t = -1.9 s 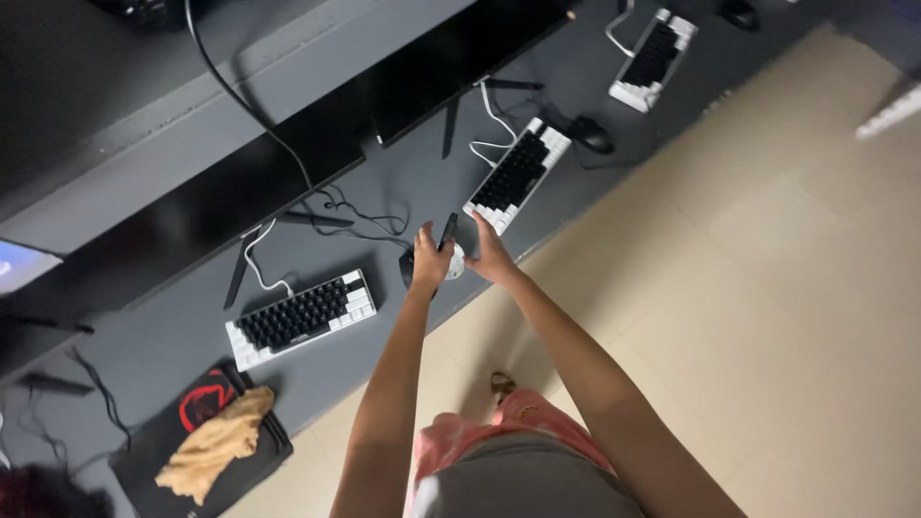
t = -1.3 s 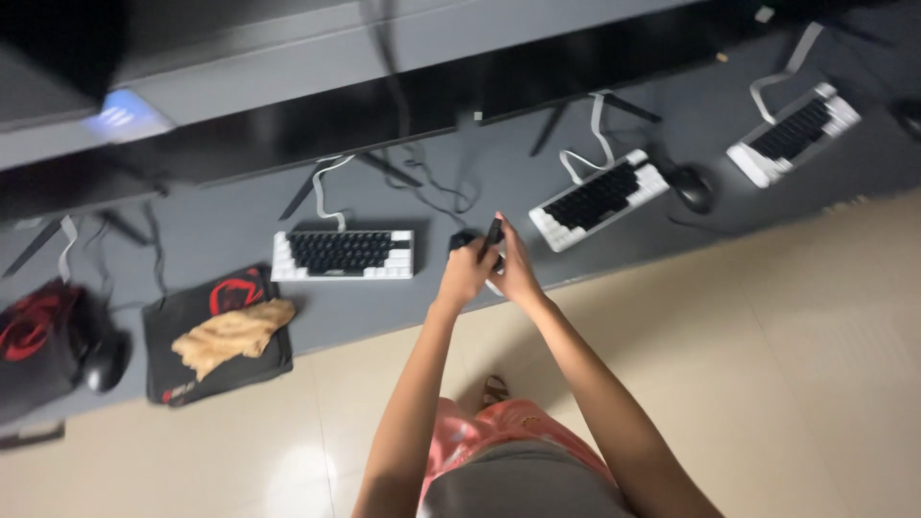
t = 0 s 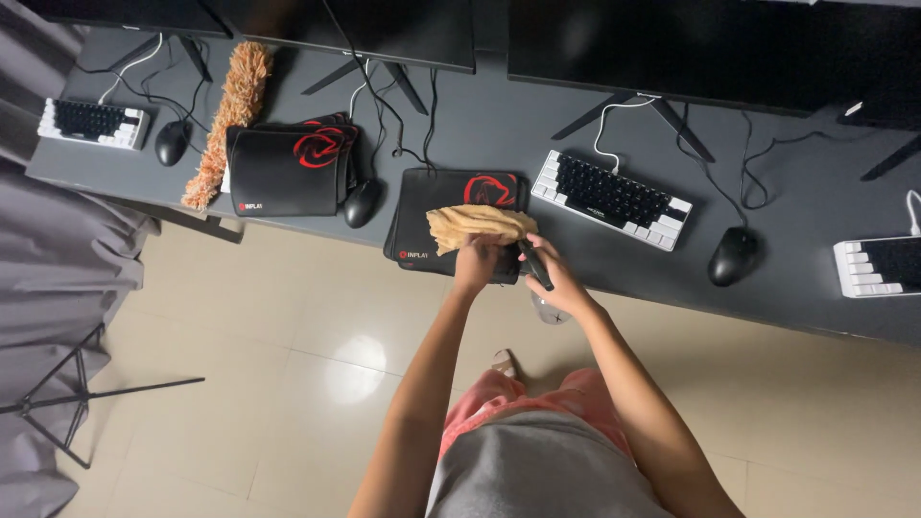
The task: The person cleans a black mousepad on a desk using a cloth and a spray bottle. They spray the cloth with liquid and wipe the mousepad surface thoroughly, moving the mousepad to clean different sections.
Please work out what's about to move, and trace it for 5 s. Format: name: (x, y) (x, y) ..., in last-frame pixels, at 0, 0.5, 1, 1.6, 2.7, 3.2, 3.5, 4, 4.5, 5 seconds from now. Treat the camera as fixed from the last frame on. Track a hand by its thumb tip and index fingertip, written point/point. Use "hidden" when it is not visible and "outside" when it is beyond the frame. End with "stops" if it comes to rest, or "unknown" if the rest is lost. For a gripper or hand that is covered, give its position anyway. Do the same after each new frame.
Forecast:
clear spray bottle with black trigger: (545, 291) (504, 299) (445, 329) (447, 354) (469, 355) (467, 352) (467, 348) (468, 349) (482, 352) (537, 332)
tan cleaning cloth: (479, 226) (419, 301) outside outside (347, 500) outside outside outside outside (491, 423)
left hand: (496, 250)/(499, 241) (437, 246)/(435, 240) (354, 308)/(354, 310) (310, 299)/(325, 314) (292, 307)/(303, 297) (335, 336)/(328, 324) (339, 352)/(338, 355) (318, 329)/(309, 323) (331, 313)/(341, 290) (416, 273)/(440, 254)
right hand: (528, 275)/(525, 255) (484, 293)/(477, 261) (418, 318)/(402, 307) (421, 341)/(412, 340) (437, 351)/(434, 352) (435, 343)/(425, 344) (437, 340)/(423, 341) (436, 340)/(429, 340) (448, 346)/(444, 348) (506, 318)/(499, 316)

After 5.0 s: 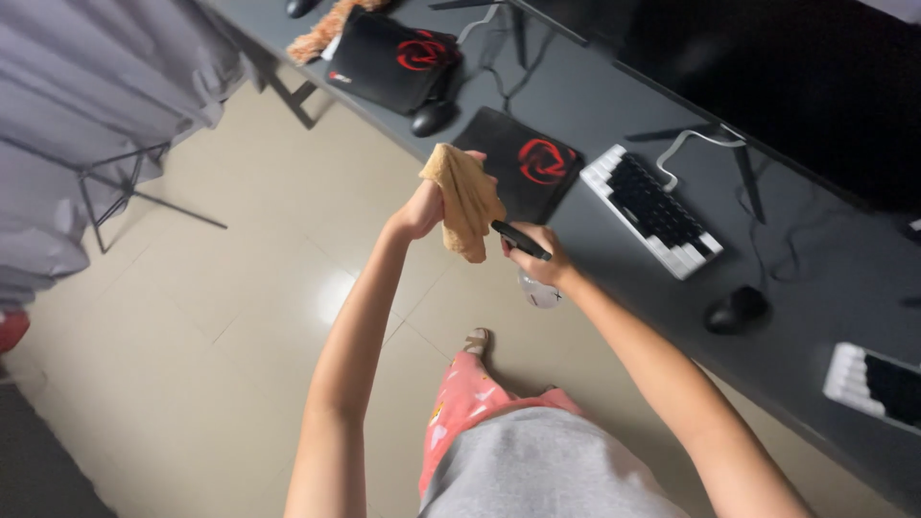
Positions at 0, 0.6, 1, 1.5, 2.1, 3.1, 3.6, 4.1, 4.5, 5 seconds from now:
clear spray bottle with black trigger: (537, 276) (715, 317) (745, 308) (772, 315) (764, 368) stops
tan cleaning cloth: (465, 200) (690, 272) (751, 277) (737, 291) (690, 289) (462, 216) (423, 199) (423, 162) (431, 85) (476, 187)
left hand: (453, 158)/(483, 156) (700, 229)/(726, 247) (765, 245)/(788, 254) (744, 264)/(770, 263) (676, 245)/(706, 223) (406, 190)/(427, 196) (418, 169)/(424, 170) (396, 143)/(398, 129) (404, 85)/(390, 71) (447, 208)/(440, 200)
right hand: (513, 251)/(508, 246) (691, 304)/(747, 283) (727, 300)/(799, 290) (755, 324)/(831, 301) (712, 260)/(726, 243) (479, 181)/(483, 187) (442, 165)/(427, 147) (463, 149)/(465, 135) (470, 95)/(474, 77) (498, 219)/(502, 210)

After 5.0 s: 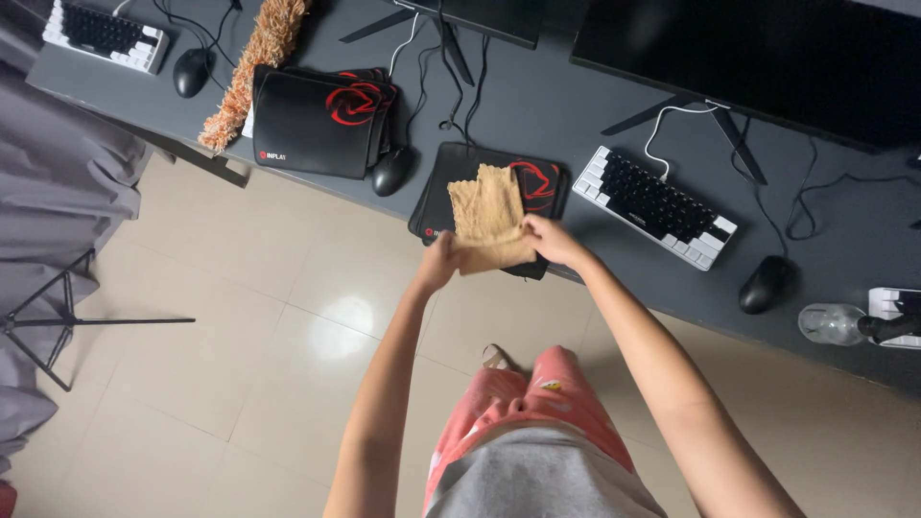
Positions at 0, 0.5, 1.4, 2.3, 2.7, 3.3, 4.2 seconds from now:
tan cleaning cloth: (488, 219) (470, 212) (484, 188) (462, 176) (454, 145) (464, 147) (524, 214)
left hand: (467, 250)/(455, 243) (452, 234)/(439, 226) (456, 222)/(457, 196) (465, 243)/(451, 205) (462, 243)/(447, 201) (474, 226)/(459, 195) (490, 227)/(485, 180)
right hand: (520, 244)/(519, 233) (475, 232)/(478, 195) (459, 221)/(468, 180) (452, 198)/(441, 171) (441, 162)/(437, 139) (456, 157)/(453, 142) (505, 230)/(514, 200)

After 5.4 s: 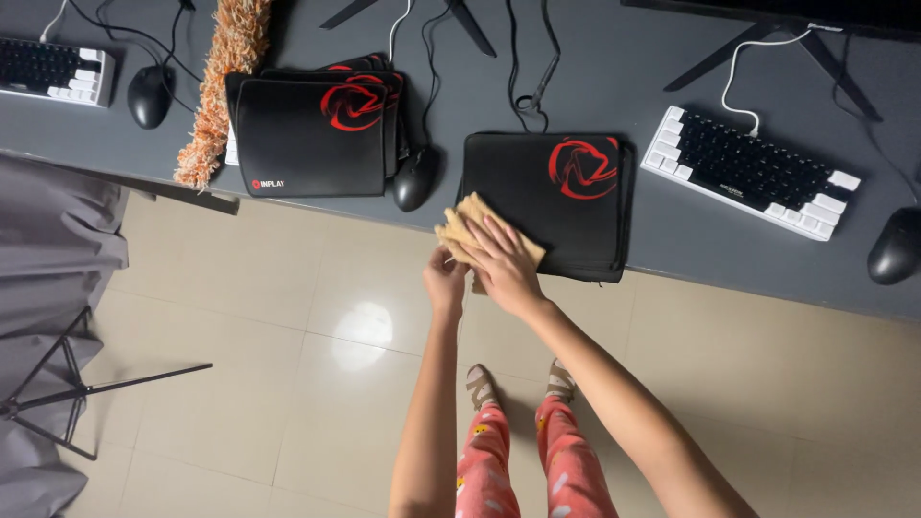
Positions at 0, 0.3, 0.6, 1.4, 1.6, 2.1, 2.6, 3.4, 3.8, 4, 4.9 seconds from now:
tan cleaning cloth: (485, 237) (482, 185) (489, 145) (477, 229) (517, 223) (533, 215) (530, 213) (522, 175) (507, 159) (497, 189) (612, 195)
left hand: (462, 258)/(458, 245) (464, 242)/(458, 235) (466, 239)/(458, 234) (444, 229)/(457, 236) (461, 231)/(451, 212) (455, 210)/(464, 207) (495, 241)/(485, 212) (507, 256)/(491, 216) (512, 255)/(477, 210) (491, 246)/(465, 209) (500, 238)/(464, 217)
right hand: (475, 259)/(462, 237) (468, 211)/(454, 188) (469, 160)/(465, 135) (463, 254)/(457, 217) (513, 258)/(496, 225) (508, 244)/(515, 206) (519, 248)/(512, 206) (500, 204)/(499, 182) (487, 179)/(477, 153) (484, 216)/(470, 187) (603, 215)/(604, 182)

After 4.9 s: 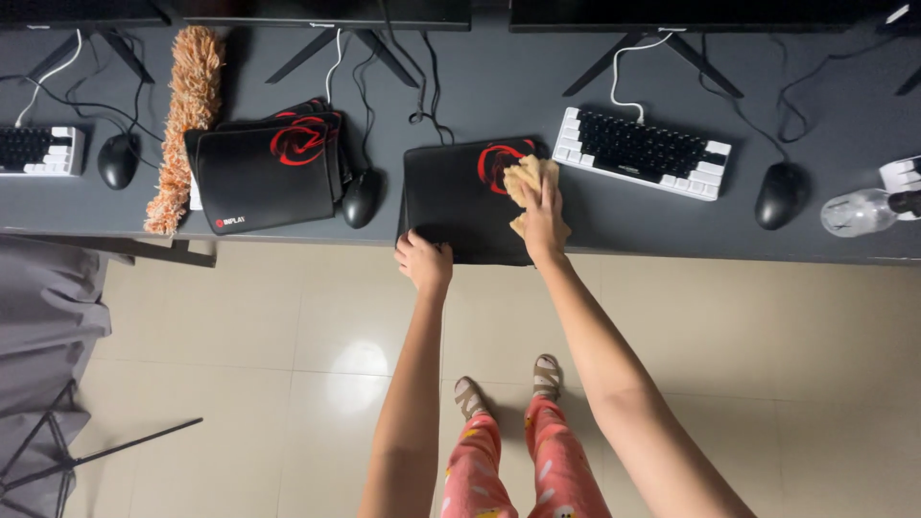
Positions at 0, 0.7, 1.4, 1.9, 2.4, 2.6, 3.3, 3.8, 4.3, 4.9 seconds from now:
tan cleaning cloth: (532, 193) (554, 262) (684, 223) (689, 213) (721, 194) (719, 190) (664, 209) (654, 284) (615, 279) (700, 199)
black mousepad with red logo: (469, 203) (526, 183) (627, 188) (630, 175) (673, 169) (676, 170) (631, 191) (608, 235) (600, 216) (615, 207)
black and white keyboard: (640, 152) (640, 152) (640, 152) (640, 152) (719, 147) (729, 159) (703, 166) (703, 166) (703, 166) (716, 154)
left hand: (444, 245)/(408, 230) (519, 196)/(526, 187) (556, 203)/(546, 191) (543, 187)/(535, 178) (594, 192)/(583, 188) (611, 202)/(601, 198) (573, 222)/(567, 214) (532, 235)/(527, 231) (544, 189)/(519, 174) (655, 193)/(644, 156)
right hand: (529, 212)/(523, 182) (553, 225)/(537, 230) (666, 224)/(688, 215) (667, 214)/(688, 211) (698, 201)/(724, 192) (699, 201)/(728, 190) (648, 223)/(673, 210) (637, 283)/(657, 278) (603, 280)/(615, 276) (697, 191)/(704, 187)

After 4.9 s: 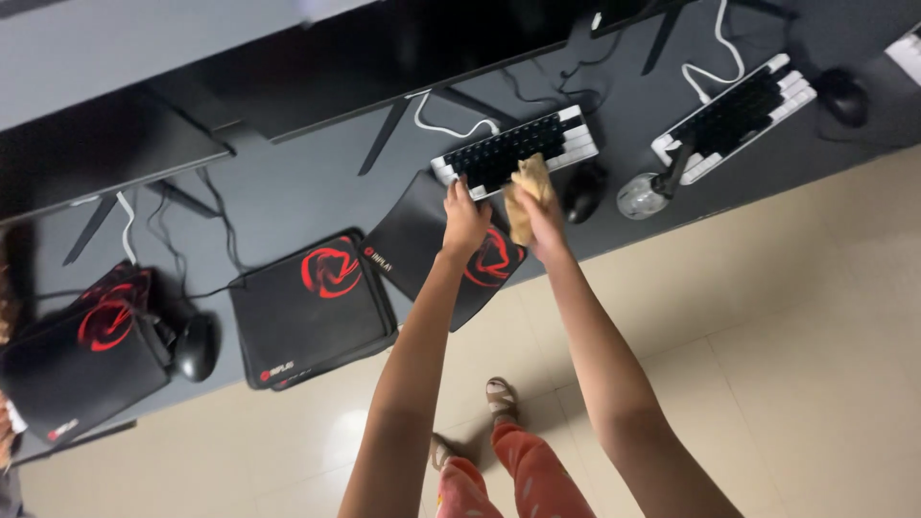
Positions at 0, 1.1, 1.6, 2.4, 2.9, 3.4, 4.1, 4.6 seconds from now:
tan cleaning cloth: (528, 194) (527, 214) (456, 246) (455, 220) (378, 272) (298, 291) (271, 292) (292, 338)
black mousepad with red logo: (442, 250) (442, 250) (427, 267) (441, 235) (448, 221) stops
black and white keyboard: (514, 154) (559, 135) stops
left hand: (487, 204)/(460, 174) (509, 208)/(495, 188) (445, 301)/(406, 286) (437, 301)/(426, 281) (384, 303)/(373, 285) (330, 359)/(291, 335) (324, 360)/(272, 346) (317, 367)/(275, 352)
right hand: (520, 190)/(529, 179) (521, 212)/(523, 199) (452, 262)/(468, 236) (457, 239)/(471, 211) (382, 287)/(388, 252) (287, 319)/(271, 304) (262, 310)/(246, 304) (296, 347)/(272, 336)

